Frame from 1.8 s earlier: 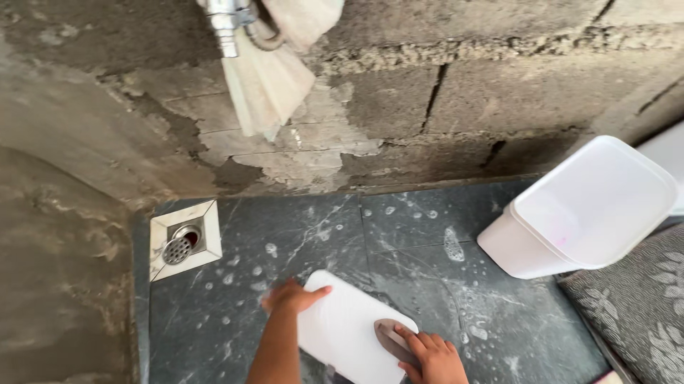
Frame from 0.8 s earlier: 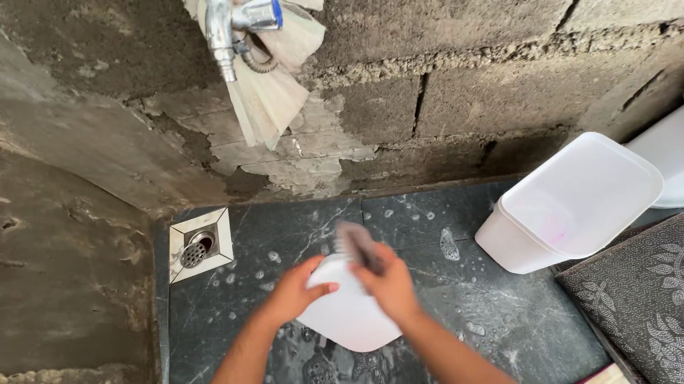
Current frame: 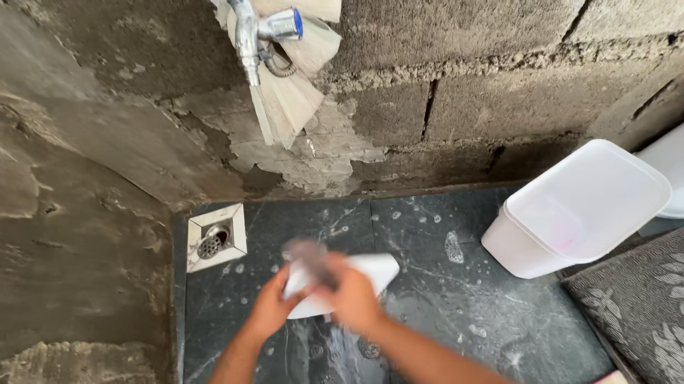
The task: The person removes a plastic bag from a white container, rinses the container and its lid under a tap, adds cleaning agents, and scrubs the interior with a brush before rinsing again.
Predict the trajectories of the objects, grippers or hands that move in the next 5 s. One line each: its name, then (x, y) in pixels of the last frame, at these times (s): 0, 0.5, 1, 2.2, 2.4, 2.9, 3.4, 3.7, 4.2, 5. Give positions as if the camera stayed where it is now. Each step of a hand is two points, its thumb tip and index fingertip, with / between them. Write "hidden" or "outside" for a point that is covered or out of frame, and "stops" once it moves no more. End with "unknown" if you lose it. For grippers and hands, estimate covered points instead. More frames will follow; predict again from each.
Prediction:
white plastic hinged lid: (347, 281) (336, 302) (350, 231) (341, 270) (355, 261) (351, 280) (353, 278) (322, 258) (305, 229) (334, 243)
brown scrub brush: (312, 263) (380, 253) (338, 253) (366, 223) (318, 275) (362, 250) (432, 277) (387, 284) stops
left hand: (305, 298)/(299, 278) (343, 306)/(336, 284) (334, 265)/(331, 246) (327, 297)/(323, 274) (325, 303)/(321, 284) (324, 315)/(322, 294) (316, 318)/(316, 287) (304, 252)/(302, 241) (312, 189)/(311, 188) (304, 177)/(306, 182)
right hand: (325, 292)/(334, 265) (371, 266)/(387, 253) (350, 267)/(361, 237) (360, 242)/(368, 221) (333, 290)/(333, 257) (364, 275)/(374, 257) (421, 269)/(429, 267) (382, 221)/(384, 201) (264, 0)/outside outside

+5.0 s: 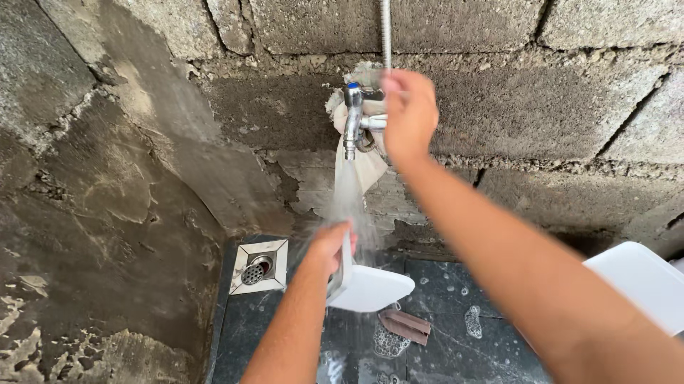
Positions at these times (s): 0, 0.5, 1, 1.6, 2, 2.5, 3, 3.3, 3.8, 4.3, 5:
white plastic hinged lid: (366, 286) (363, 265) (358, 262) (350, 269) (322, 297) (353, 280) (365, 290) (344, 275) (345, 308) (335, 300) (350, 302)
left hand: (351, 224)/(351, 229) (304, 227)/(311, 234) (314, 258)/(317, 257) (333, 255)/(341, 247) (364, 233)/(353, 192) (344, 231)/(340, 245) (365, 263)/(364, 255) (340, 283)/(341, 284) (335, 304)/(333, 305) (324, 291)/(324, 290) (344, 237)/(336, 235)
right hand: (390, 96)/(386, 89) (351, 203)/(340, 206) (352, 203)/(339, 205) (353, 198)/(341, 198) (351, 198)/(344, 197) (354, 197)/(341, 194) (358, 195)/(341, 197) (354, 199)/(338, 199) (350, 196)/(334, 195) (361, 191)/(363, 193) (351, 194)/(343, 194)

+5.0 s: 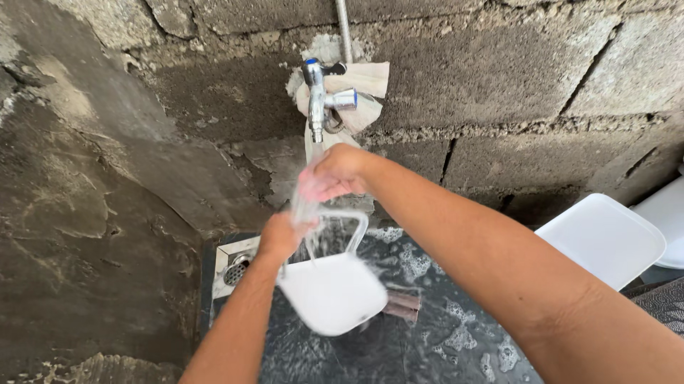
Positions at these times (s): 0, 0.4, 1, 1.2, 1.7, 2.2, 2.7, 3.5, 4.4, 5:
white plastic hinged lid: (329, 286) (342, 254) (332, 257) (330, 254) (334, 268) (346, 259) (328, 245) (321, 248) (337, 267) (350, 235)
left hand: (315, 222)/(307, 221) (287, 257)/(301, 252) (295, 294)/(306, 286) (294, 273)/(303, 274) (290, 249)/(300, 247) (314, 232)/(319, 232) (321, 210)/(308, 190) (299, 261)/(310, 251) (315, 275)/(322, 268) (339, 225)/(337, 212)
right hand: (315, 176)/(306, 178) (322, 174)/(311, 179) (310, 183)/(302, 186) (316, 183)/(305, 190) (318, 180)/(309, 185) (314, 186)/(304, 191) (335, 228)/(325, 210) (309, 185)/(301, 187) (312, 188)/(304, 186) (359, 124)/(351, 127)

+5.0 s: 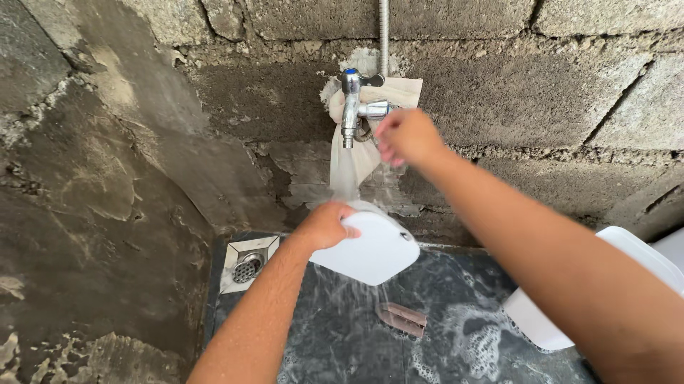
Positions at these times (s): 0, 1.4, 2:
white plastic hinged lid: (367, 247) (439, 274) (483, 272)
left hand: (357, 236)/(356, 224) (359, 258)/(371, 256) (384, 288)/(384, 290)
right hand: (386, 140)/(379, 143) (495, 226)/(495, 228) (493, 251)/(490, 235)

